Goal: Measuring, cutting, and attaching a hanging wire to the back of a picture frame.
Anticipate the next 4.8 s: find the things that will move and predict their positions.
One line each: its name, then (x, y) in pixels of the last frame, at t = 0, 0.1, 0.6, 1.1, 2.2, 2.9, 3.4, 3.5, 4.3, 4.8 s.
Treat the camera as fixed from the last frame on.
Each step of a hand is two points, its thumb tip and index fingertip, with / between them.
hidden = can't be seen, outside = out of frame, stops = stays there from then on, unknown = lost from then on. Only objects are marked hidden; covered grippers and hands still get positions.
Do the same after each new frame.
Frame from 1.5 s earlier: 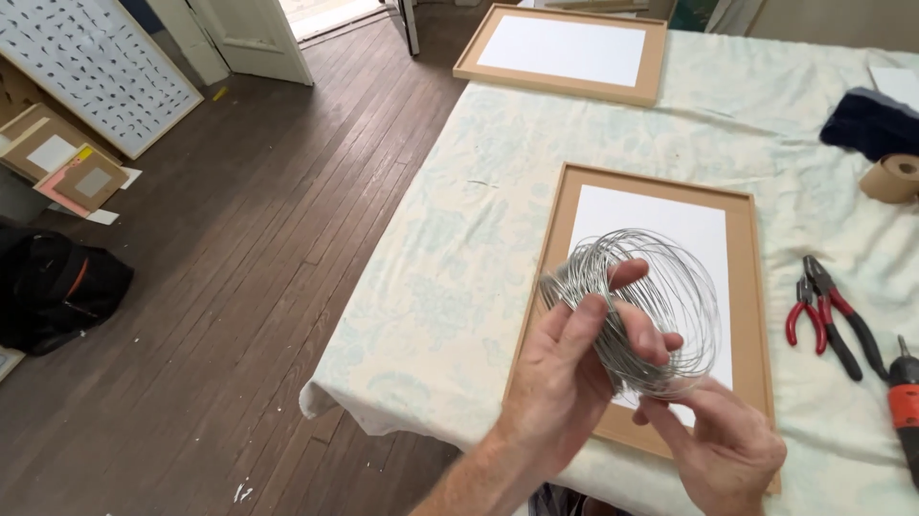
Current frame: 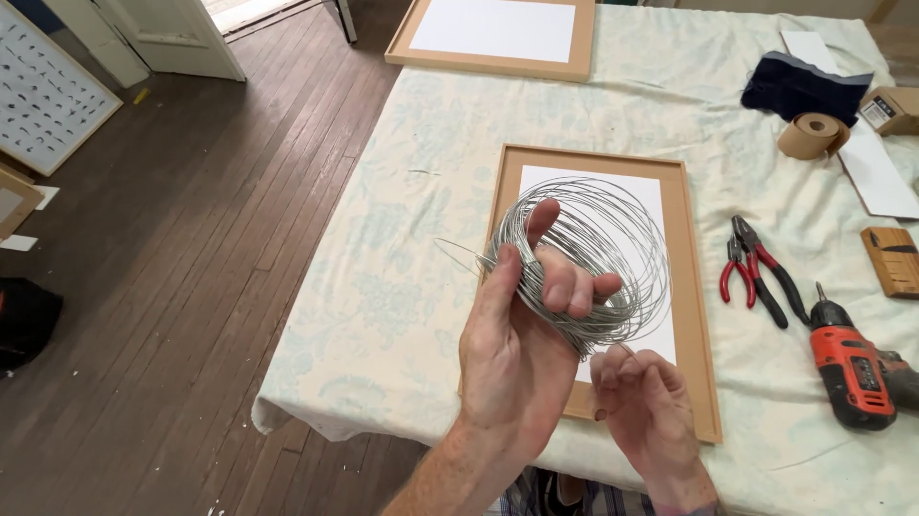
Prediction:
coil of silver wire: (579, 265) (578, 264) (596, 282) (584, 276) (521, 279) (400, 236) (411, 267) stops
left hand: (506, 247)/(558, 210) (505, 248)/(556, 211) (538, 261)/(594, 248) (526, 257)/(569, 255) (570, 337)/(564, 322) (393, 264)/(430, 247) (431, 373)/(429, 322) (399, 403)/(409, 374) (452, 368)/(464, 350) (435, 384)/(447, 367)
right hand: (649, 369)/(620, 373) (645, 368)/(618, 375) (644, 379)/(627, 384) (638, 376)/(634, 378) (679, 183)/(663, 192) (630, 363)/(588, 347) (570, 333)/(558, 345) (565, 339)/(555, 349) (589, 331)/(572, 339) (729, 387)/(712, 376)

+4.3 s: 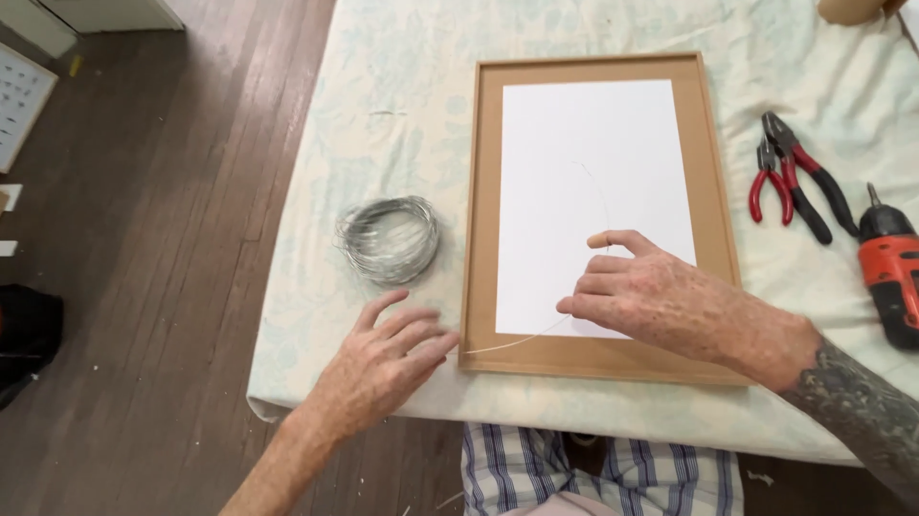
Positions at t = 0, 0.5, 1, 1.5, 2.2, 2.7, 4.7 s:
left hand: (441, 353)/(451, 334) (426, 370)/(437, 350) (441, 361)/(449, 349) (448, 342)/(457, 334) (458, 349)/(470, 342) (448, 345)/(460, 333) (428, 325)/(427, 318)
right hand: (592, 298)/(573, 310) (761, 343)/(740, 331) (602, 249)/(591, 249) (703, 256)/(696, 251) (638, 236)/(625, 247) (697, 221)/(697, 224) unknown

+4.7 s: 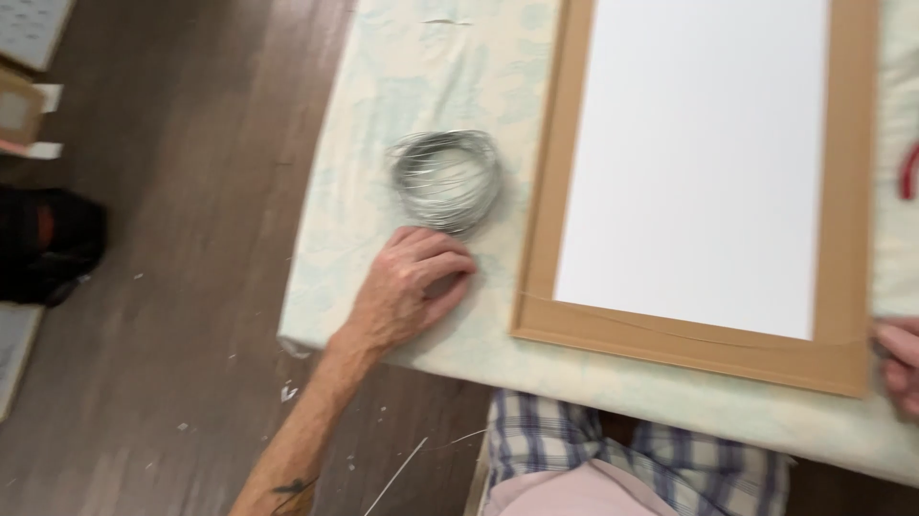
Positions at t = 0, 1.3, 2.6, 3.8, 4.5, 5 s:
small red-handled pliers: (910, 169) hidden (563, 224) (468, 195) (471, 189) (553, 167)
left hand: (471, 278)/(470, 270) (439, 214)/(439, 196) (430, 206)/(419, 184) (425, 193)/(404, 190) (440, 200)/(405, 184) (437, 201)/(404, 184)

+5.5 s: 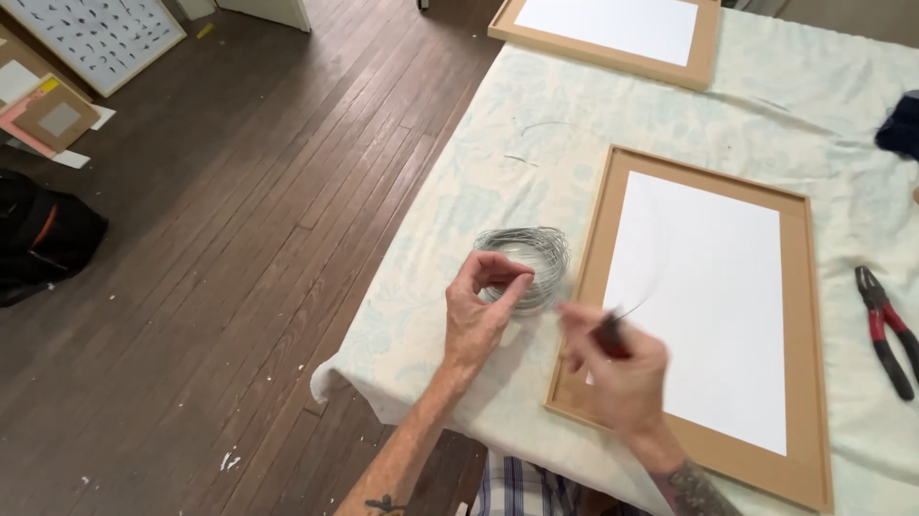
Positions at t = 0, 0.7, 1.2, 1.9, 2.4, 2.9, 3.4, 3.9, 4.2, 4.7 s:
coil of silver wire: (524, 265) (518, 194) stops
small red-handled pliers: (612, 335) (770, 344) (897, 495) outside outside stops
single length of thin silver wire: (655, 208) (740, 260) (789, 276) (782, 476) (720, 465) (707, 438) (703, 436) (698, 442) (692, 436) (691, 431)
left hand: (530, 276)/(516, 263) (531, 254)/(544, 243) (828, 337)/(838, 340) (697, 442)/(742, 439) (581, 410)/(607, 393) (563, 370)/(577, 362) (570, 369)/(580, 350) (565, 365)/(575, 343) (564, 364)/(574, 334) (564, 358)/(575, 329)
right hand: (564, 323)/(565, 309) (697, 321)/(700, 303) (793, 466)/(780, 423) (874, 489)/(859, 458) (870, 492)/(850, 479) (854, 476)/(858, 486) (849, 478)/(857, 485) (850, 474)/(867, 462) (839, 474)/(855, 451) (820, 469)/(839, 443)

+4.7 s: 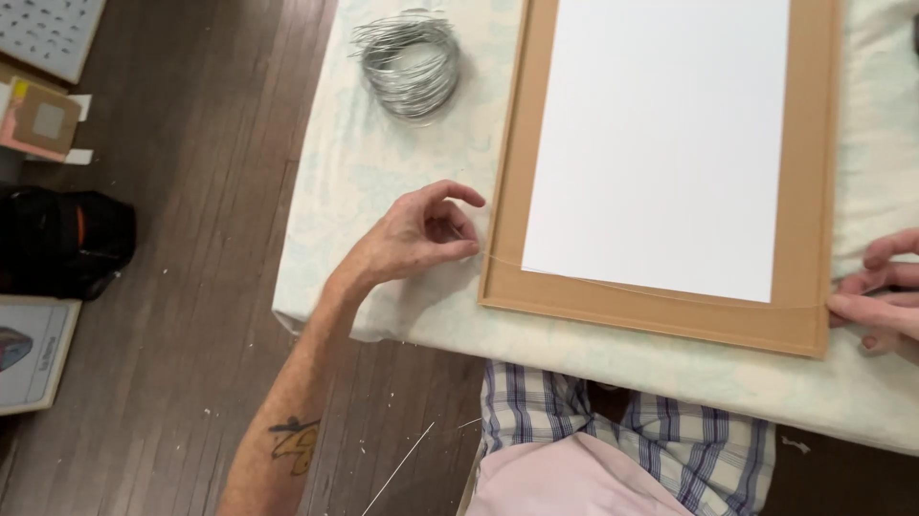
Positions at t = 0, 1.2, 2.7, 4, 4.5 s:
small red-handled pliers: outside outside outside (842, 354) (841, 348)
single length of thin silver wire: (653, 291) (915, 215) outside outside outside
left hand: (474, 248)/(484, 211) (543, 364)/(528, 368) (779, 277)/(793, 234) outside (907, 399)/outside
right hand: (837, 299)/(868, 264) outside outside (848, 371)/(822, 329) (849, 361)/(809, 333)

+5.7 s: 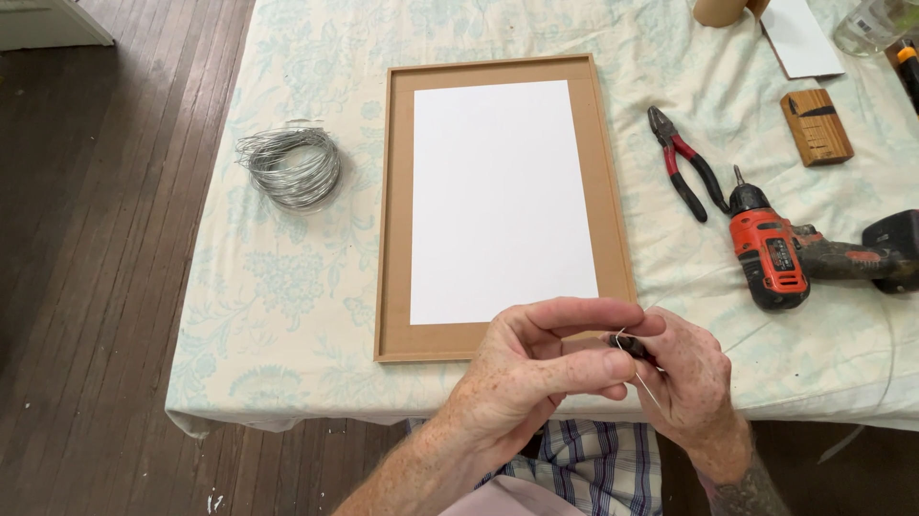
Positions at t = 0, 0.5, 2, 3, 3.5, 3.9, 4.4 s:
small red-handled pliers: (639, 351) (639, 353) (601, 365) (591, 360) (575, 341) (568, 335) (585, 371)
single length of thin silver wire: (775, 280) (816, 268) (722, 366) (697, 431) (743, 424) (721, 400) (784, 417)
left hand: (623, 371)/(638, 319) (623, 372)/(639, 321) (616, 376)/(612, 396) (614, 378)/(613, 386) (587, 352)/(576, 365) (583, 345)/(573, 355) (602, 384)/(594, 401)
right hand: (634, 364)/(618, 333) (631, 364)/(618, 330) (644, 325)/(631, 316) (641, 330)/(626, 325) (626, 319)/(616, 314) (651, 347)/(660, 311) (706, 339)/(686, 312)

